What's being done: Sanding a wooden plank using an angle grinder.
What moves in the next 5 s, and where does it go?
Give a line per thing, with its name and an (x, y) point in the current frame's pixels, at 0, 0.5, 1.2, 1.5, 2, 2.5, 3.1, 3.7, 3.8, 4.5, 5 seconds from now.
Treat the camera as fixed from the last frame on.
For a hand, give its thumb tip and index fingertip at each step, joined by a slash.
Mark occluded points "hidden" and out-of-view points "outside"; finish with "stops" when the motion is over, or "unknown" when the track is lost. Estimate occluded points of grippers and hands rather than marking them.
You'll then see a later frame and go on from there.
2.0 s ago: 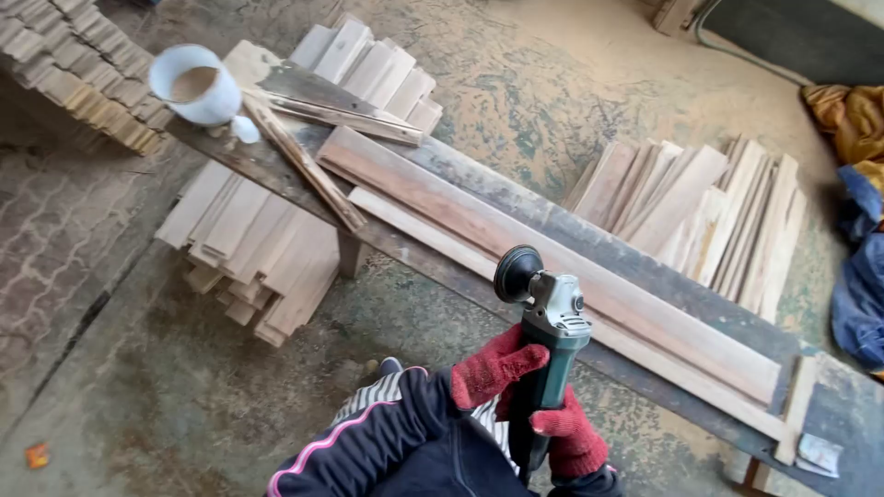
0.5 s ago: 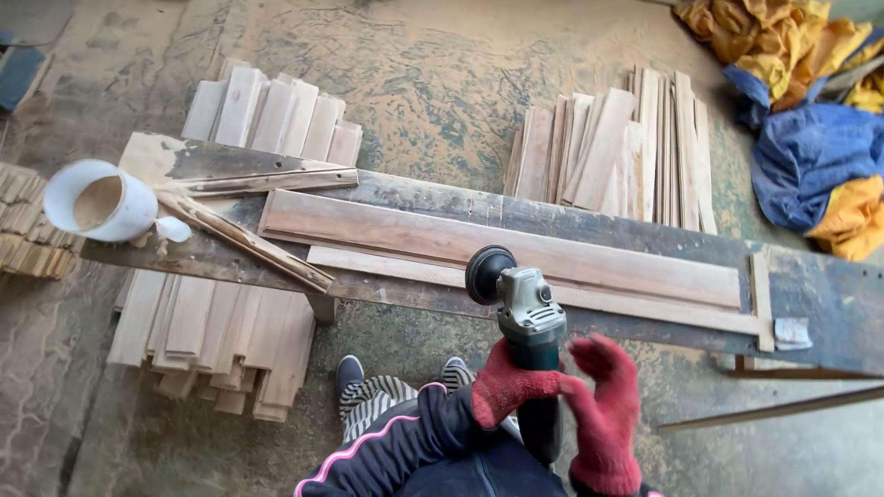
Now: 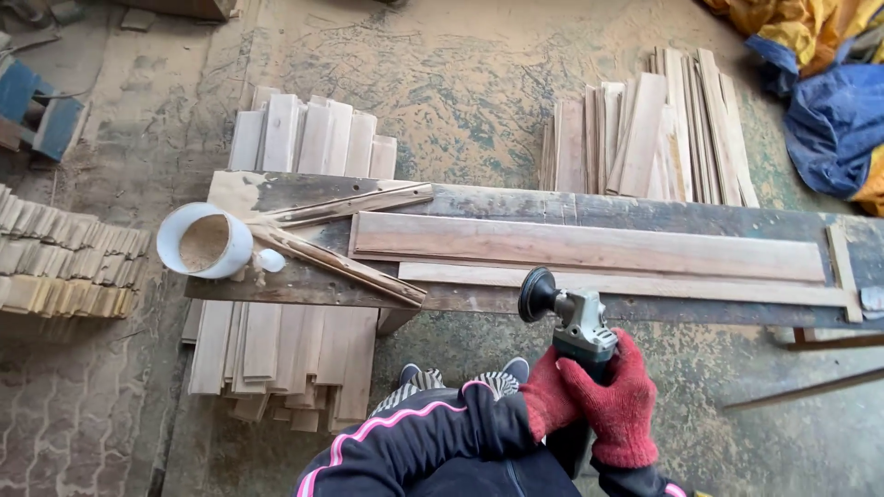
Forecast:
teal angle grinder: (581, 352) (586, 331) (608, 294) (590, 294) (580, 290) (567, 284) (523, 276) (446, 273) (432, 271) (469, 263) (562, 274)
left hand: (576, 371)/(574, 330) (610, 392)/(615, 341) (634, 327)/(621, 311) (615, 321)/(604, 307) (600, 317)/(585, 305) (588, 311)/(574, 299) (545, 299)/(533, 289) (476, 287)/(459, 279) (462, 281)/(447, 275) (499, 279)/(481, 272) (586, 299)/(566, 286)
right hand: (569, 371)/(613, 332) (570, 336)/(622, 305) (595, 353)/(607, 323) (582, 350)/(588, 328) (571, 343)/(574, 328) (558, 336)/(564, 325) (523, 329)/(526, 316) (450, 327)/(460, 311) (436, 324)/(445, 309) (465, 314)/(475, 296) (545, 324)/(559, 314)

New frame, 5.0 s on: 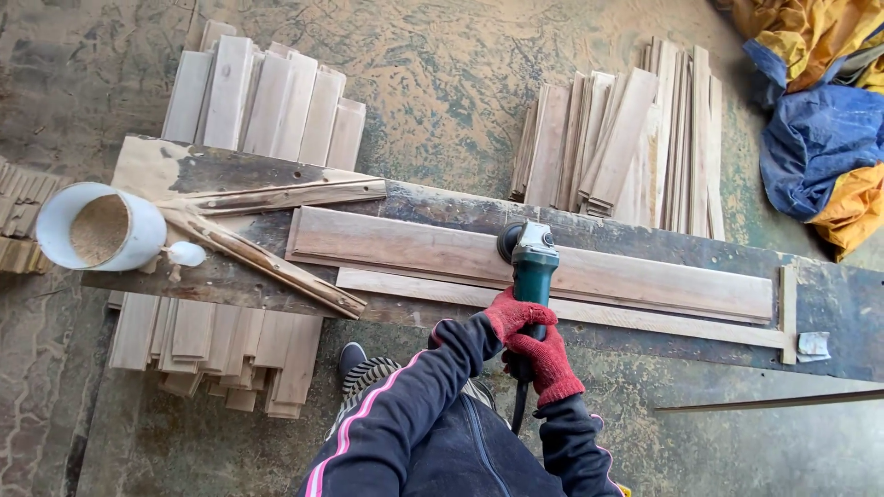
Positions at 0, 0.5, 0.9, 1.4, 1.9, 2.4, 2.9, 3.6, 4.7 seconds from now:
teal angle grinder: (530, 287) (472, 272) (369, 260) (361, 267) (452, 271) (524, 296) (429, 283) (370, 283) (432, 299)
left hand: (550, 316)/(532, 296) (499, 296)/(482, 280) (404, 270)/(390, 262) (398, 277)/(384, 268) (484, 289)/(467, 278) (544, 324)/(526, 304) (443, 286)/(440, 293) (401, 288)/(393, 283) (465, 324)/(453, 301)
right hand: (505, 341)/(521, 331) (455, 330)/(471, 317) (363, 320)/(374, 302) (356, 328)/(370, 307) (444, 330)/(457, 314) (496, 351)/(514, 340) (407, 343)/(422, 323) (353, 358)/(377, 324) (415, 353)/(433, 338)

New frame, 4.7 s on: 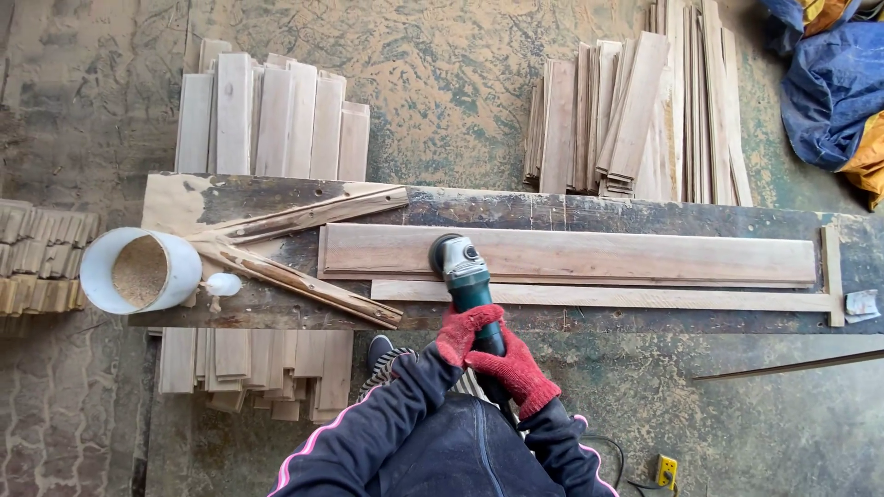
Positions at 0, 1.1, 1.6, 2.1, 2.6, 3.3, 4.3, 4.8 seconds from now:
teal angle grinder: (472, 302) (440, 270) (513, 277) (540, 284) (448, 276) (385, 287) (437, 283) (382, 275)
left hand: (507, 324)/(492, 302) (464, 270)/(450, 264) (536, 278)/(525, 272) (560, 292)/(553, 283) (472, 276)/(461, 268) (417, 280)/(410, 275) (462, 284)/(451, 276) (411, 264)/(401, 262)
right hand: (463, 359)/(478, 341) (433, 324)/(448, 312) (503, 326)/(516, 322) (532, 332)/(534, 324) (436, 330)/(453, 324) (365, 347)/(387, 330) (427, 339)/(446, 331) (374, 330)/(391, 319)

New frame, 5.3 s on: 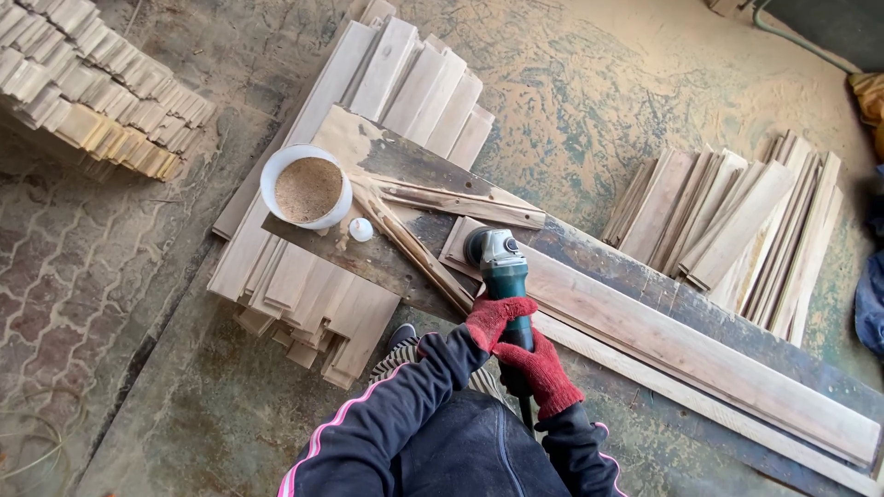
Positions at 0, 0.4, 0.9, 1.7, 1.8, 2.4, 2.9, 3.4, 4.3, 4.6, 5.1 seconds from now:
teal angle grinder: (507, 295) (486, 295) (527, 302) (580, 333) (585, 340) (513, 318) (601, 356) (566, 323) (505, 292) (584, 325) (584, 328)
left hand: (527, 303)/(514, 292) (510, 302)/(495, 294) (545, 310)/(532, 299) (596, 352)/(587, 342) (601, 361)/(590, 349) (531, 335)/(527, 324) (617, 377)/(608, 365) (585, 340)/(574, 331) (526, 303)/(509, 296) (600, 340)/(590, 334) (600, 343)/(591, 335)
right hand: (494, 348)/(508, 345) (473, 351)/(489, 340) (510, 351)/(523, 349) (554, 377)/(555, 373) (558, 382)/(558, 379) (493, 371)/(502, 352) (575, 398)/(574, 394) (547, 370)/(546, 367) (485, 338)/(499, 339) (562, 364)/(559, 366) (560, 367)/(560, 368)

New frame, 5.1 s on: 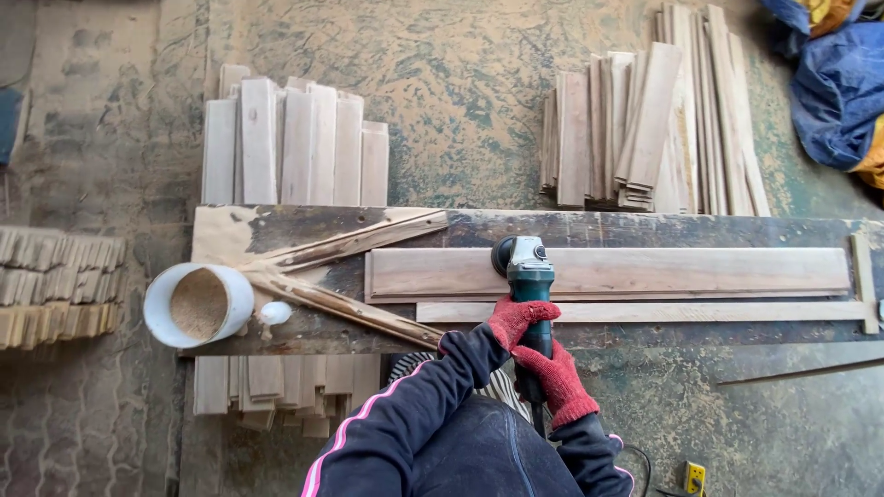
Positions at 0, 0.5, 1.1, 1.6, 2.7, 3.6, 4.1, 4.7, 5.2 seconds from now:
teal angle grinder: (530, 302) (436, 314) (462, 323) (528, 322) (477, 332) (514, 332) (413, 317) (533, 306) (533, 306)
left hand: (550, 311)/(543, 304) (458, 321)/(458, 316) (483, 335)/(477, 321) (549, 336)/(539, 324) (499, 345)/(493, 335) (533, 347)/(524, 331) (439, 317)/(430, 312) (554, 316)/(546, 308) (552, 318)/(543, 307)
right hand: (520, 353)/(525, 351) (438, 371)/(447, 355) (463, 384)/(471, 364) (523, 370)/(521, 369) (480, 385)/(483, 377) (507, 386)/(507, 379) (405, 376)/(425, 362) (530, 354)/(529, 354) (526, 356)/(526, 355)

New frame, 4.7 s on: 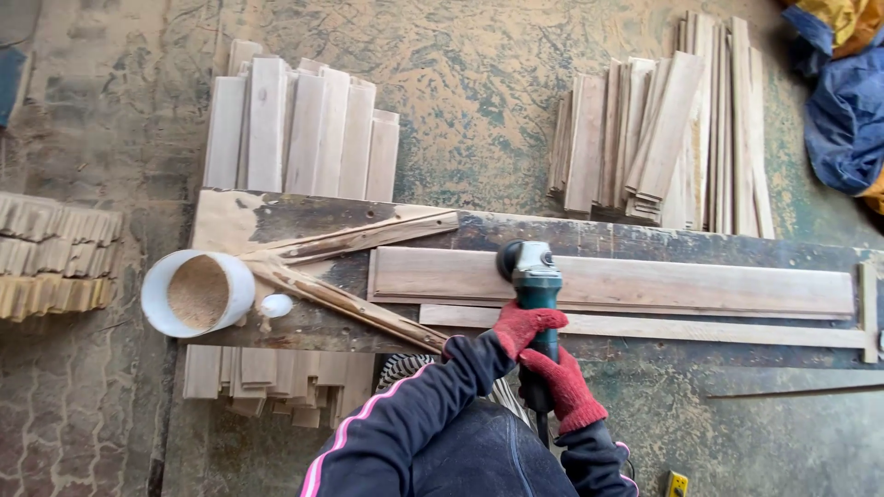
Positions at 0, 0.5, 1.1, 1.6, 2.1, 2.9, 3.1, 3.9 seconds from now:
teal angle grinder: (537, 308) (536, 309) (416, 313) (468, 314) (436, 315) (522, 302) (470, 298) (540, 301)
left hand: (558, 320)/(550, 311) (556, 322)/(547, 309) (437, 323)/(436, 316) (487, 325)/(481, 312) (457, 307)/(445, 304) (548, 301)/(527, 289) (494, 290)/(479, 285) (563, 299)/(545, 292)
right hand: (530, 356)/(529, 355) (526, 358)/(526, 356) (425, 369)/(430, 351) (464, 365)/(468, 362) (427, 374)/(447, 360) (507, 349)/(520, 353) (461, 354)/(477, 349) (532, 349)/(540, 349)

